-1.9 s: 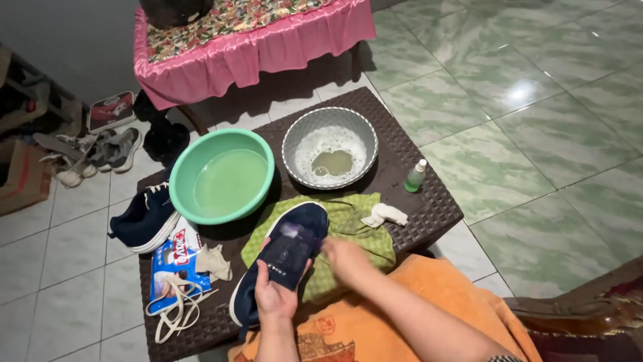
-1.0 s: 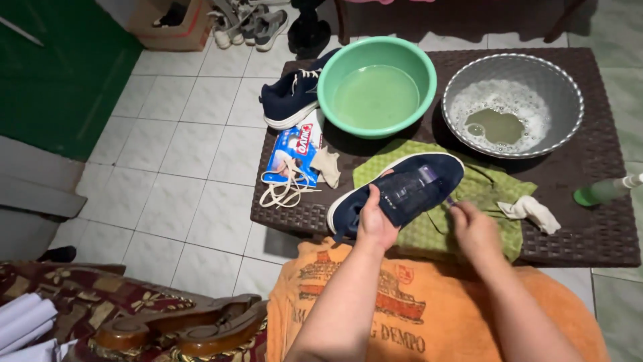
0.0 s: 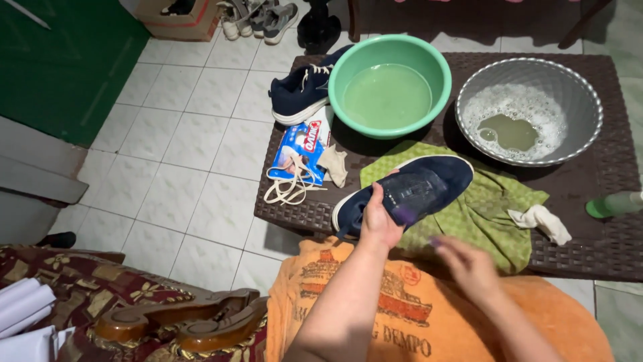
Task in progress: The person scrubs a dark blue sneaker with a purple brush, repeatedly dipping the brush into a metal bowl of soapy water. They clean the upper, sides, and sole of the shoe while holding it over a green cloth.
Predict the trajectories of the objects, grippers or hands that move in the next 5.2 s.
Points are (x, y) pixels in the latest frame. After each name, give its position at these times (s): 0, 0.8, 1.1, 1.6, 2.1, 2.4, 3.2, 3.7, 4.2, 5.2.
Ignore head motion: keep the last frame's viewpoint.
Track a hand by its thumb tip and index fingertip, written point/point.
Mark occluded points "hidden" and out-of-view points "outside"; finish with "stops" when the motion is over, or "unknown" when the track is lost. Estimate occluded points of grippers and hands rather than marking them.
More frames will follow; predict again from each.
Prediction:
purple brush: (421, 230) (453, 209) (442, 217) (481, 191) (526, 131) (489, 155) (421, 201) (434, 190) (444, 185) (423, 197)
left hand: (374, 181)/(396, 170) (373, 181)/(396, 172) (371, 181)/(395, 171) (374, 182)/(399, 180) (393, 180)/(406, 167) (374, 174)/(405, 167) (415, 206)/(409, 176) (377, 177)/(402, 168) (378, 178)/(402, 168) (372, 179)/(395, 166)
right hand: (439, 250)/(432, 237) (466, 229)/(464, 221) (457, 233)/(451, 224) (496, 215)/(497, 209) (558, 161)/(556, 147) (519, 183)/(513, 167) (437, 220)/(433, 211) (448, 212)/(445, 206) (458, 203)/(457, 203) (435, 216)/(435, 214)

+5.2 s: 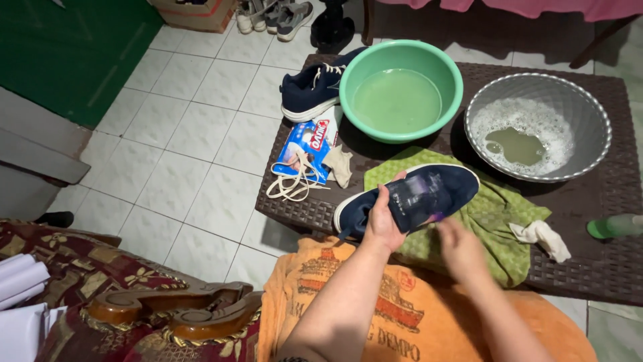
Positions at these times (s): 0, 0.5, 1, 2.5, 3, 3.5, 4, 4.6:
purple brush: (428, 204) (425, 209) (410, 237) (545, 166) (416, 192) (437, 229) (444, 243) (466, 238)
left hand: (379, 182)/(403, 170) (371, 181)/(407, 169) (373, 181)/(405, 171) (373, 177)/(410, 169) (384, 175)/(412, 168) (373, 174)/(411, 170) (401, 178)/(413, 175) (384, 180)/(406, 172)
right hand: (439, 224)/(439, 222) (429, 232)/(428, 227) (422, 261)/(417, 263) (579, 190)/(583, 183) (437, 209)/(431, 195) (463, 253)/(453, 235) (474, 268)/(462, 251) (482, 267)/(481, 250)

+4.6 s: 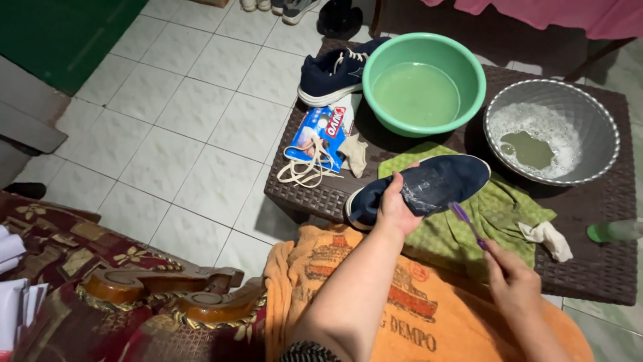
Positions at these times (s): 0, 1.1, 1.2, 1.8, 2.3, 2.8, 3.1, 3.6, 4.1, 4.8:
dark blue unlaced sneaker: (419, 191) (415, 189) (413, 190) (416, 189) (412, 191) (406, 189) (408, 190) (414, 191) (428, 186) (414, 185)
purple brush: (472, 229) (457, 197) (467, 194) (453, 203) (443, 204) (434, 214) (436, 217) (519, 190) (552, 163) (453, 189)
left hand: (396, 169)/(418, 163) (405, 172)/(425, 176) (405, 172)/(426, 176) (412, 186)/(418, 177) (417, 190)/(387, 177) (421, 174)/(405, 178) (422, 175)/(416, 181) (414, 188)/(420, 187) (419, 195)/(420, 195) (418, 190)/(416, 191)
right hand: (486, 257)/(487, 242) (468, 227)/(465, 208) (479, 223)/(474, 206) (463, 226)/(465, 211) (456, 230)/(453, 215) (453, 239)/(444, 223) (454, 240)/(447, 226) (543, 226)/(534, 205) (571, 193)/(575, 185) (462, 211)/(461, 204)

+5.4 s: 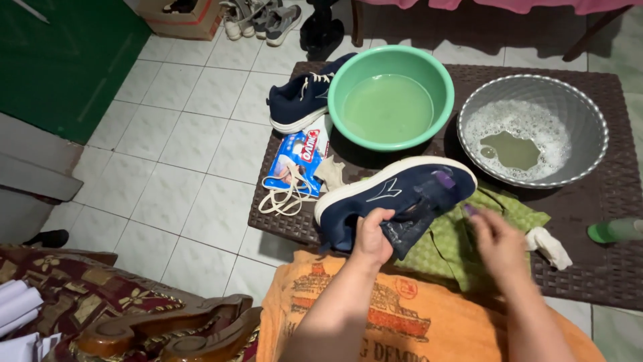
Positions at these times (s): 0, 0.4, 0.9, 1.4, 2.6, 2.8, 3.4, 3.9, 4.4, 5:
purple brush: (459, 197) (457, 197) (451, 201) (422, 227) (437, 216) (459, 194) (446, 200) (430, 223) (459, 199) (439, 208)
left hand: (389, 211)/(385, 212) (406, 218)/(404, 219) (406, 212)/(404, 221) (417, 211)/(413, 217) (415, 222)/(413, 224) (415, 221)/(413, 207) (417, 215)/(417, 221) (415, 223)/(413, 223) (414, 224)/(412, 222) (373, 200)/(408, 194)
right hand: (475, 220)/(474, 209) (473, 221)/(471, 212) (468, 221)/(468, 215) (438, 242)/(435, 234) (455, 234)/(446, 225) (475, 215)/(475, 210) (459, 219)/(460, 212) (451, 239)/(441, 230) (476, 221)/(474, 213) (456, 225)/(454, 218)

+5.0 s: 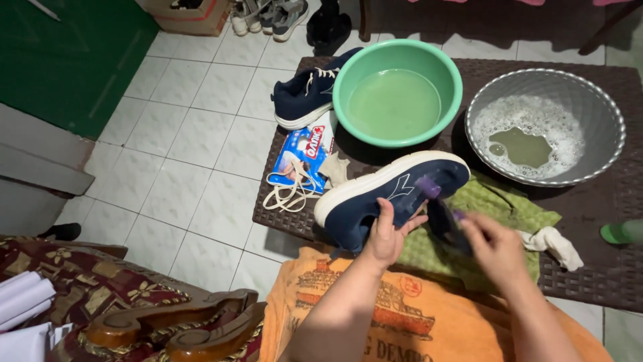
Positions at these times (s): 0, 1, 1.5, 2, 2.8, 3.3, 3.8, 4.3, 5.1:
dark blue unlaced sneaker: (391, 198) (394, 197) (399, 203) (398, 200) (408, 201) (404, 201) (397, 205) stops
purple brush: (446, 204) (472, 190) (421, 214) (454, 194) (563, 154) (440, 214) (474, 190) (474, 189) (461, 195)
left hand: (379, 195)/(415, 190) (407, 205)/(417, 200) (420, 220)/(420, 212) (382, 188)/(408, 183) (436, 214)/(428, 195) (420, 205)/(412, 216) (423, 212)/(429, 206) (421, 212)/(421, 201) (424, 218)/(423, 208)
right hand: (463, 222)/(461, 215) (481, 216)/(478, 209) (435, 234)/(433, 224) (469, 219)/(465, 214) (575, 200)/(600, 189) (455, 238)/(451, 231) (486, 217)/(485, 208) (481, 220)/(482, 209) (471, 223)/(469, 214)

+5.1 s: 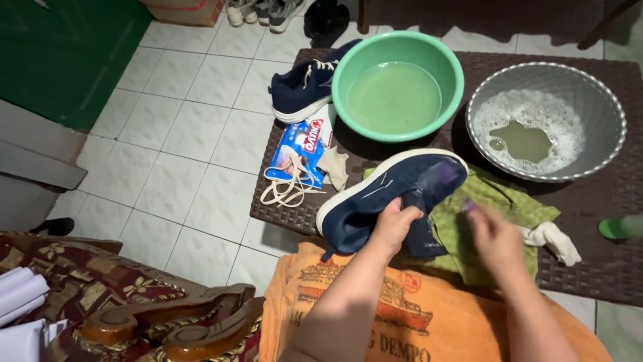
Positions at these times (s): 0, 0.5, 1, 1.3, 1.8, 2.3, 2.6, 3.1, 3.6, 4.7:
purple brush: (459, 192) (440, 196) (480, 183) (469, 181) (464, 186) (440, 199) (452, 193) (440, 201) (434, 209) (469, 184)
left hand: (422, 214)/(421, 205) (430, 212)/(436, 201) (429, 214)/(437, 205) (428, 207)/(430, 197) (417, 210)/(410, 200) (413, 210)/(408, 197) (425, 219)/(423, 201) (411, 210)/(406, 196) (398, 203)/(393, 190) (401, 211)/(399, 197)
right hand: (469, 220)/(468, 211) (454, 219)/(453, 210) (488, 209)/(482, 203) (477, 205)/(473, 197) (474, 208)/(475, 199) (451, 219)/(452, 209) (465, 213)/(467, 204) (453, 223)/(453, 211) (448, 228)/(446, 218) (482, 210)/(480, 195)

